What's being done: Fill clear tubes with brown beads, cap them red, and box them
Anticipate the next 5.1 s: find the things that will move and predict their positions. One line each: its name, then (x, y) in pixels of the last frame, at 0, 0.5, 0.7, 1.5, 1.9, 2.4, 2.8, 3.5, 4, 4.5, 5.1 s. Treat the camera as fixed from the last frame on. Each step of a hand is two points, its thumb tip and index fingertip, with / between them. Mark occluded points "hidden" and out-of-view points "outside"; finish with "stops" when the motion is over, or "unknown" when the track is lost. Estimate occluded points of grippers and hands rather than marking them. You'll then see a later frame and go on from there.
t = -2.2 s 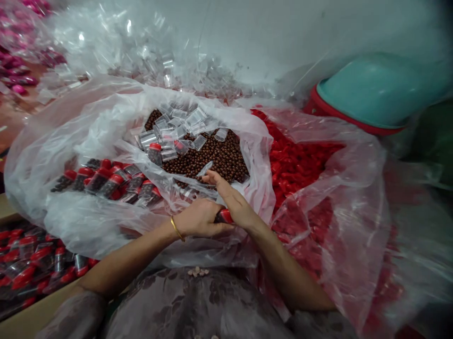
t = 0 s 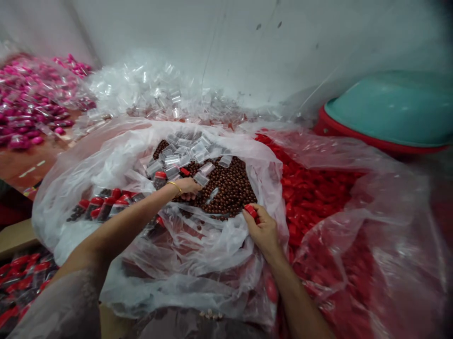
clear plastic tube: (195, 189) (204, 178) (206, 182) (207, 191) (211, 202) (214, 216) (224, 242) (216, 254) hidden hidden hidden
red plastic cap: (251, 211) (251, 209) (251, 209) (236, 183) (230, 193) (224, 211) (231, 238) (225, 254) hidden hidden hidden
red plastic cap: hidden hidden hidden hidden hidden hidden hidden hidden hidden (316, 204) (274, 212)
left hand: (202, 189)/(198, 195) (215, 179)/(212, 175) (212, 178)/(210, 178) (216, 190)/(214, 189) (220, 211)/(218, 200) (226, 223)/(221, 224) (238, 257)/(229, 252) (226, 256)/(219, 254) (135, 209)/(136, 190) (192, 193)/(196, 193) (213, 181)/(211, 182)
right hand: (244, 210)/(244, 207) (248, 211)/(245, 208) (256, 210)/(248, 208) (237, 186)/(233, 185) (233, 195)/(228, 191) (228, 219)/(219, 202) (249, 219)/(228, 216) (231, 222)/(205, 205) (292, 203)/(291, 193) (302, 202)/(307, 197) (272, 209)/(268, 210)

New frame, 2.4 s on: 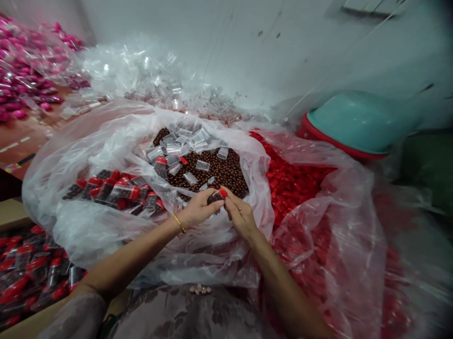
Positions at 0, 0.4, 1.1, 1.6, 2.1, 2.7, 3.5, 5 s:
clear plastic tube: (214, 197) (222, 219) (213, 231) hidden hidden hidden hidden hidden
red plastic cap: (223, 193) (229, 214) (223, 229) hidden hidden hidden hidden hidden
clear plastic tube: hidden hidden hidden hidden hidden (203, 173) (203, 171) (212, 209)
red plastic cap: hidden hidden hidden hidden (297, 190) (264, 195) (251, 192) (229, 207)
left hand: (226, 202)/(220, 204) (235, 229)/(226, 227) (222, 232)/(215, 232) (139, 189)/(139, 171) (191, 180)/(194, 180) (210, 171)/(208, 172) (211, 179)/(206, 166) (222, 199)/(222, 204)
right hand: (226, 200)/(218, 186) (247, 196)/(227, 196) (231, 199)/(207, 187) (276, 192)/(276, 184) (285, 190)/(289, 187) (262, 194)/(258, 195) (240, 193)/(237, 193) (228, 210)/(218, 191)

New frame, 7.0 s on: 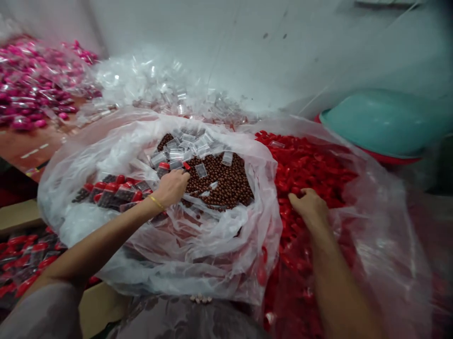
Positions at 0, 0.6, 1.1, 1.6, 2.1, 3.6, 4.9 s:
clear plastic tube: (201, 170) (198, 181) (207, 168) (214, 181) (213, 198) (227, 236) hidden
red plastic cap: hidden (324, 193) (304, 193) (239, 179) (226, 192) (238, 236) hidden
left hand: (187, 181)/(187, 182) (202, 179)/(196, 187) (214, 168)/(210, 170) (220, 187)/(218, 181) (222, 207)/(218, 202) (234, 250)/(226, 237) (132, 174)/(120, 162)
right hand: (290, 193)/(298, 191) (319, 195)/(312, 190) (301, 192)/(295, 190) (239, 181)/(232, 181) (220, 196)/(217, 191) (238, 212)/(222, 208) (281, 190)/(291, 187)

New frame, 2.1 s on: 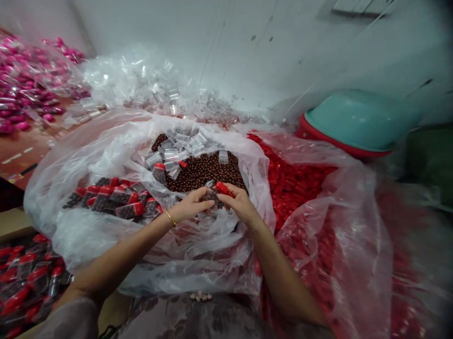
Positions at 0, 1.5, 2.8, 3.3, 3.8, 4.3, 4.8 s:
clear plastic tube: (211, 196) (224, 233) hidden hidden hidden hidden hidden
red plastic cap: (222, 189) (235, 232) hidden hidden hidden hidden hidden
clear plastic tube: hidden hidden hidden hidden (186, 175) (196, 180) (206, 166)
left hand: (220, 204)/(215, 200) (232, 245)/(225, 234) (127, 176)/(115, 164) (176, 167)/(174, 160) (176, 179)/(183, 176) (200, 181)/(195, 185) (208, 169)/(208, 167)
right hand: (217, 194)/(214, 189) (235, 208)/(220, 205) (273, 186)/(282, 182) (282, 196)/(286, 193) (276, 197)/(280, 194) (275, 199)/(278, 194) (285, 200)/(285, 192)

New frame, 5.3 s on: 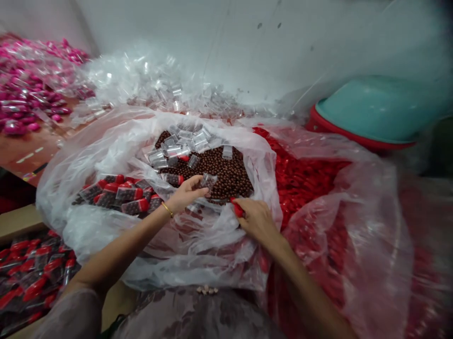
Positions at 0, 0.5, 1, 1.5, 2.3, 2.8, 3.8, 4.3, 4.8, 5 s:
clear plastic tube: (208, 183) (203, 202) (200, 203) (200, 208) (203, 218) (200, 220) (201, 231) hidden hidden hidden
red plastic cap: (237, 208) (228, 204) (222, 191) (207, 201) (208, 213) (204, 215) (208, 228) hidden hidden hidden
red plastic cap: hidden hidden hidden hidden hidden hidden hidden hidden (274, 192) (242, 196)
left hand: (212, 191)/(211, 183) (207, 211)/(206, 201) (204, 207)/(204, 202) (209, 216)/(211, 207) (212, 228)/(208, 224) (208, 227)/(204, 226) (203, 233)/(200, 233) (146, 183)/(139, 173) (179, 180)/(176, 180) (165, 175)/(164, 176)
right hand: (238, 208)/(233, 203) (245, 217)/(223, 207) (223, 196)/(218, 196) (211, 205)/(204, 201) (212, 220)/(205, 205) (206, 222)/(199, 209) (236, 199)/(215, 189) (280, 191)/(281, 186) (268, 195)/(264, 190) (242, 200)/(238, 194)

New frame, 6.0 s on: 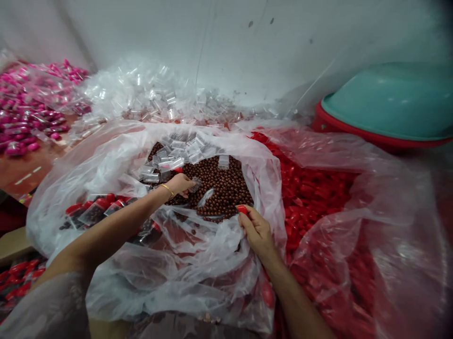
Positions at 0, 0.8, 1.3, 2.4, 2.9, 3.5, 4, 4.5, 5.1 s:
clear plastic tube: (194, 185) (193, 181) (198, 208) (196, 216) (198, 231) (211, 250) (177, 252) hidden hidden
red plastic cap: (242, 209) (243, 208) (208, 201) (202, 208) (204, 224) (214, 252) (187, 249) hidden hidden
left hand: (199, 183)/(193, 187) (201, 189)/(199, 180) (205, 222)/(202, 210) (205, 225)/(205, 219) (210, 236)/(206, 234) (219, 257)/(215, 253) (194, 253)/(191, 252) (128, 206)/(123, 195) (221, 165)/(230, 163)
right hand: (242, 214)/(236, 209) (242, 212)/(236, 203) (207, 207)/(203, 202) (206, 210)/(199, 204) (209, 231)/(203, 215) (201, 227)/(191, 207) (240, 222)/(228, 211) (299, 205)/(300, 207) (267, 213)/(262, 206)

